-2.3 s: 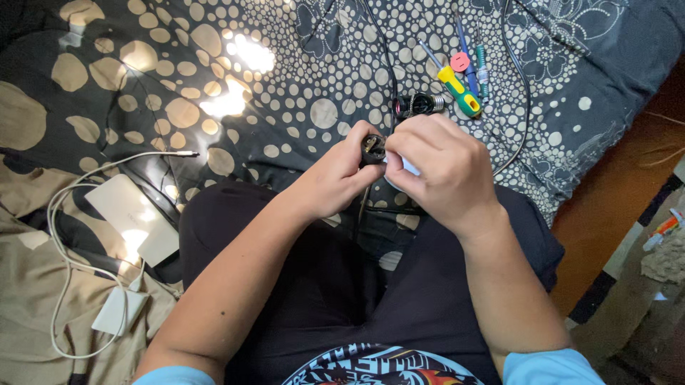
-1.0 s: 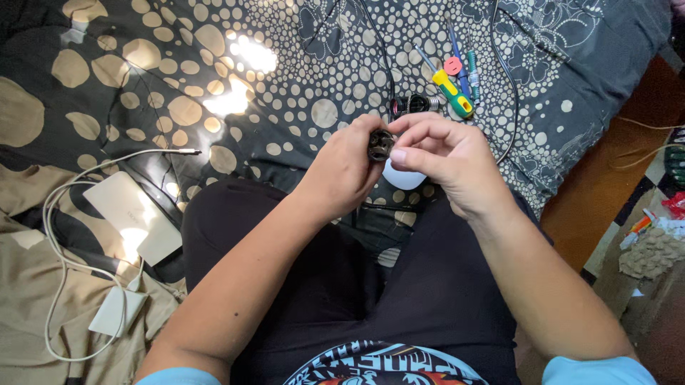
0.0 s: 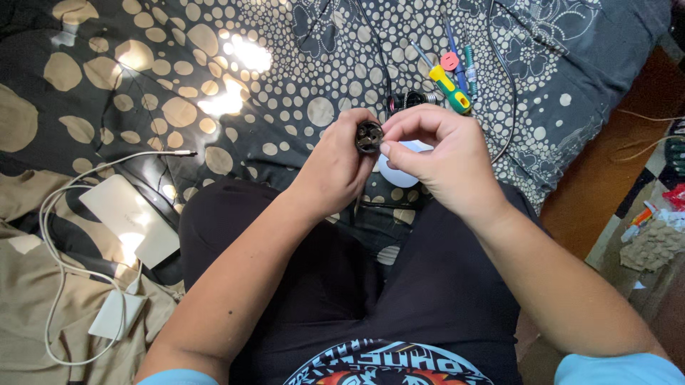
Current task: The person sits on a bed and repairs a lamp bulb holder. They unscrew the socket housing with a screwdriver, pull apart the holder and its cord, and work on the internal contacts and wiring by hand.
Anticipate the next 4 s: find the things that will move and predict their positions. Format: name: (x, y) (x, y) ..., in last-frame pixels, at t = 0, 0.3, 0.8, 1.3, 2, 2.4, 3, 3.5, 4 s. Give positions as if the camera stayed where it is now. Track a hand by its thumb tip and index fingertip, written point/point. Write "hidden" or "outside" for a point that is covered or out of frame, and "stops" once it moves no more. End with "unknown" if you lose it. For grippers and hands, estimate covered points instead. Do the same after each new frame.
black bulb socket with cord: (368, 137) (372, 141) (366, 143) (356, 134) (358, 131) (350, 129) (345, 129) (341, 125) (341, 125)
left hand: (373, 150)/(370, 118) (373, 155)/(373, 121) (369, 159)/(369, 125) (358, 148)/(357, 115) (364, 142)/(366, 113) (355, 139)/(359, 110) (348, 140)/(355, 113) (342, 139)/(350, 112) (337, 137)/(349, 112)
right hand: (386, 149)/(388, 142) (399, 135)/(394, 134) (387, 145)/(389, 146) (369, 137)/(374, 135) (377, 141)/(378, 137) (358, 142)/(365, 142) (354, 134)/(360, 134) (349, 128)/(355, 128) (347, 128)/(359, 127)

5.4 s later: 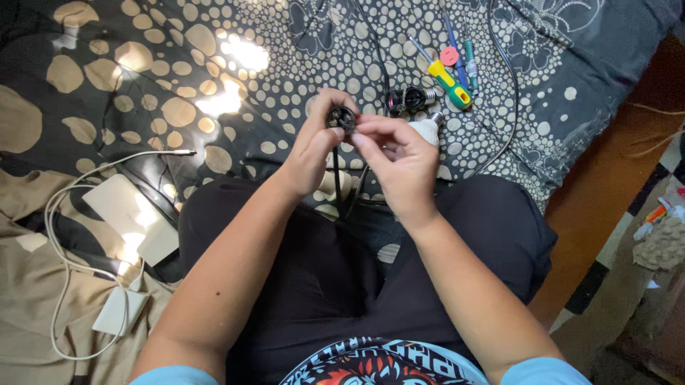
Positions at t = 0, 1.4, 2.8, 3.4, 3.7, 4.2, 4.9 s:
black bulb socket with cord: (341, 120) (343, 114) (350, 115) (352, 118) (354, 121) (351, 129) (352, 140)
left hand: (336, 136)/(351, 111) (339, 128)/(354, 102) (347, 145)/(358, 104) (349, 140)/(363, 107) (352, 134)/(369, 114) (347, 140)/(364, 123) (347, 155)/(366, 130)
right hand: (359, 138)/(361, 127) (348, 155)/(352, 123) (361, 162)/(360, 124) (371, 155)/(361, 127) (370, 159)/(360, 132) (376, 152)/(391, 122) (370, 152)/(381, 124)

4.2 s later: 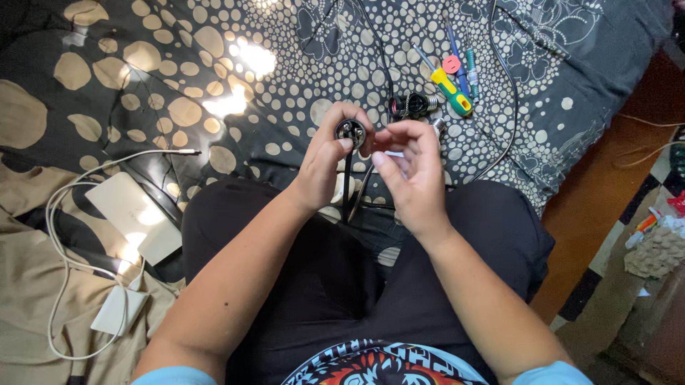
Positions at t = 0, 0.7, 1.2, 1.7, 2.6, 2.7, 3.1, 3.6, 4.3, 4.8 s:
black bulb socket with cord: (351, 134) (353, 145) (333, 124) (302, 120) (332, 136) stops
green and yellow screwdriver: (446, 87) (446, 87) (448, 89) (448, 88) (452, 156) (450, 156) (420, 176) (443, 141) (450, 146) (440, 144)
left hand: (347, 144)/(365, 127) (347, 158)/(367, 135) (330, 137)/(349, 114) (297, 128)/(316, 108) (330, 153)/(343, 125) (331, 154)/(344, 126) (339, 157)/(349, 128) stops
right hand: (376, 157)/(391, 127) (370, 156)/(382, 129) (441, 99)/(454, 81) (448, 105)/(462, 92) (470, 175)/(493, 132) (463, 177)/(489, 133) (418, 203)/(453, 152) (456, 141)/(476, 118) (467, 150)/(484, 126) (455, 149)/(476, 124)

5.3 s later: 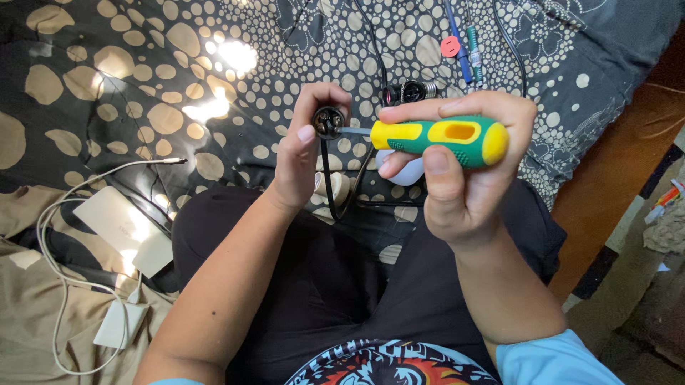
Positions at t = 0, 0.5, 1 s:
left hand: (310, 132)/(341, 104) (327, 156)/(346, 104) (331, 140)/(348, 111)
right hand: (436, 146)/(463, 117) (446, 133)/(467, 103) (449, 132)/(471, 108)

